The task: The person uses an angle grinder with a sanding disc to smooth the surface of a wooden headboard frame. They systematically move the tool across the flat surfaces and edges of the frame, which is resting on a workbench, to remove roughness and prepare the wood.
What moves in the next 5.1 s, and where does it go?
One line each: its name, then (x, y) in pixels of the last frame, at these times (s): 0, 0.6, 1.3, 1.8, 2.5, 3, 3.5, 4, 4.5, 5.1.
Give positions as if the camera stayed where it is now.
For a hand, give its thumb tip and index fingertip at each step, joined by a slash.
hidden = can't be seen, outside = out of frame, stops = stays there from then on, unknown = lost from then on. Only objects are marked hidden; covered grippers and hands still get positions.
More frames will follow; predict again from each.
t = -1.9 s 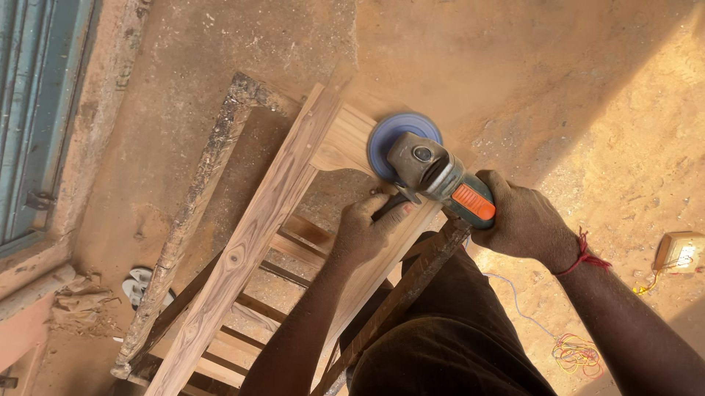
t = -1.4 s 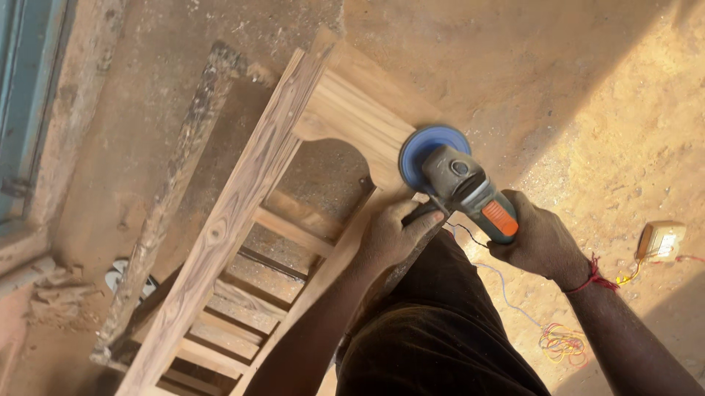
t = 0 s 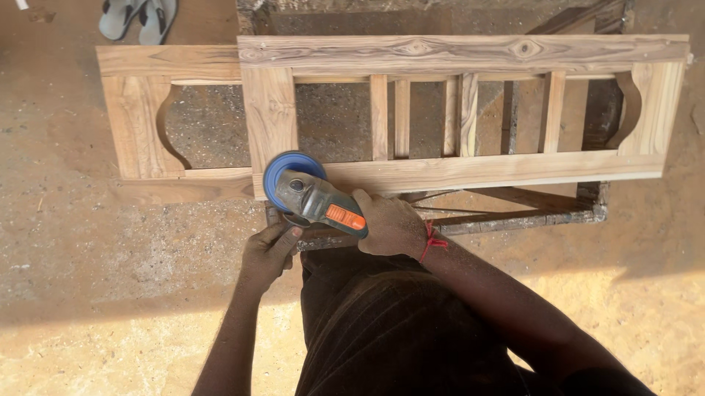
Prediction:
angle grinder with blue sanding disc: (312, 200) (505, 209) (611, 210) (578, 99) (568, 213) (576, 111) (572, 120) (543, 207) (486, 162) (479, 176)
left hand: (300, 231)/(302, 231) (487, 229)/(479, 223) (605, 227)/(584, 217) (549, 121)/(524, 127) (559, 231)/(542, 221) (556, 137)/(534, 139) (554, 142)/(535, 145) (528, 231)/(515, 220) (465, 185)/(458, 179) (461, 200)/(455, 194)
right hand: (369, 243)/(364, 200) (530, 264)/(538, 224) (616, 266)/(630, 229) (599, 169)/(606, 126) (582, 268)/(588, 227) (601, 180)/(608, 138) (603, 186)/(607, 142) (566, 264)/(571, 222) (521, 220)/(524, 173) (521, 228)/(519, 188)

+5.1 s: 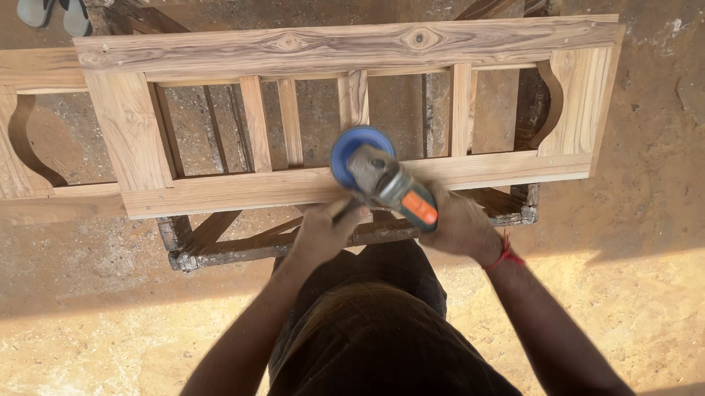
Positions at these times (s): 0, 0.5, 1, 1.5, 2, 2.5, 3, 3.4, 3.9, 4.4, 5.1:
angle grinder with blue sanding disc: (386, 181) (327, 210) (283, 83) (297, 188) (305, 122) (337, 39) (234, 60) (169, 91) (187, 174) (183, 31) (170, 156)
left hand: (364, 209)/(364, 200) (311, 243)/(309, 229) (250, 117)/(255, 119) (280, 221)/(286, 214) (289, 164)/(292, 157) (319, 81)/(321, 84) (213, 95)/(225, 101) (152, 131)/(172, 137) (186, 215)/(199, 209) (173, 80)/(196, 86) (175, 194)/(187, 185)
right hand: (427, 234)/(427, 191) (377, 256)/(374, 213) (333, 152)/(334, 100) (353, 230)/(348, 183) (366, 167)/(356, 120) (400, 93)/(381, 22) (297, 116)/(283, 50) (242, 137)/(222, 79) (244, 185)/(223, 147) (261, 52)/outside (226, 140)/(201, 120)

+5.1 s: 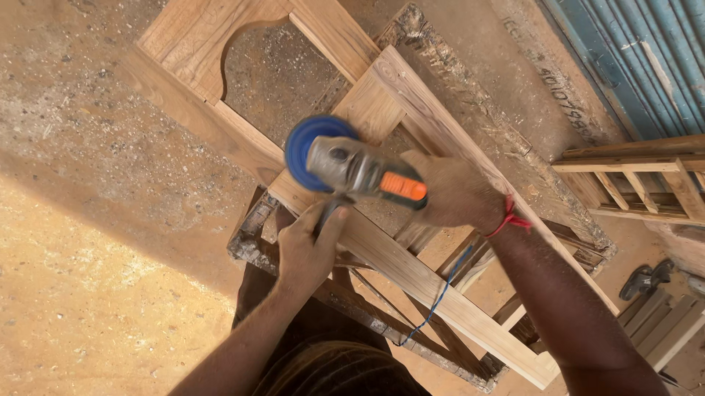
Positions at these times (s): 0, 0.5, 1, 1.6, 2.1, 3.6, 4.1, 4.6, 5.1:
angle grinder with blue sanding disc: (355, 171) (464, 126) (510, 200) (563, 294) (578, 333) (572, 338) (507, 367) (461, 326) (328, 202)
left hand: (341, 212)/(338, 201) (442, 152)/(424, 154) (486, 223)/(471, 215) (544, 307)/(526, 295) (577, 346)/(559, 334) (569, 343)/(545, 323) (504, 378)/(485, 354) (444, 340)/(436, 318) (285, 219)/(286, 208)
right hand: (418, 212)/(407, 174) (488, 195)/(498, 131) (513, 274)/(534, 223) (548, 354)/(571, 320) (550, 381)/(567, 355) (539, 378)/(559, 356) outside/(497, 386) (442, 381)/(465, 348) (342, 292)/(366, 248)

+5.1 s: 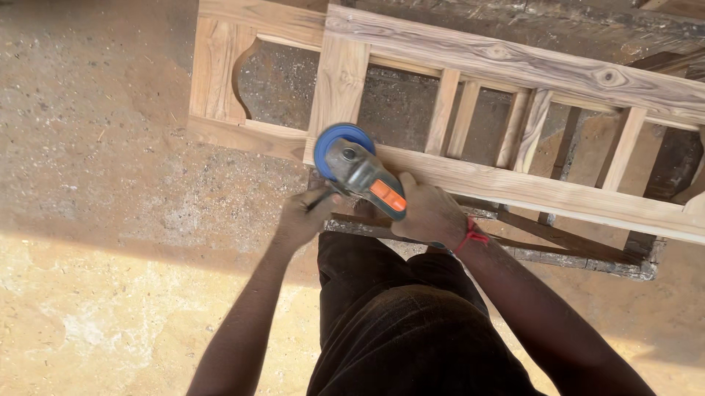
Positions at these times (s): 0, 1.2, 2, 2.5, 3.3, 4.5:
angle grinder with blue sanding disc: (360, 173) (581, 256) outside (609, 271) outside (701, 219)
left hand: (340, 199)/(340, 193) (559, 267)/(546, 254) outside/(672, 305) (601, 285)/(577, 268) (690, 175)/(660, 171) (677, 231)/(653, 220)
right hand: (401, 227)/(407, 190) (583, 313)/(607, 280) (670, 361)/outside (586, 317)/(609, 293) (698, 226)/outside (698, 275)/outside

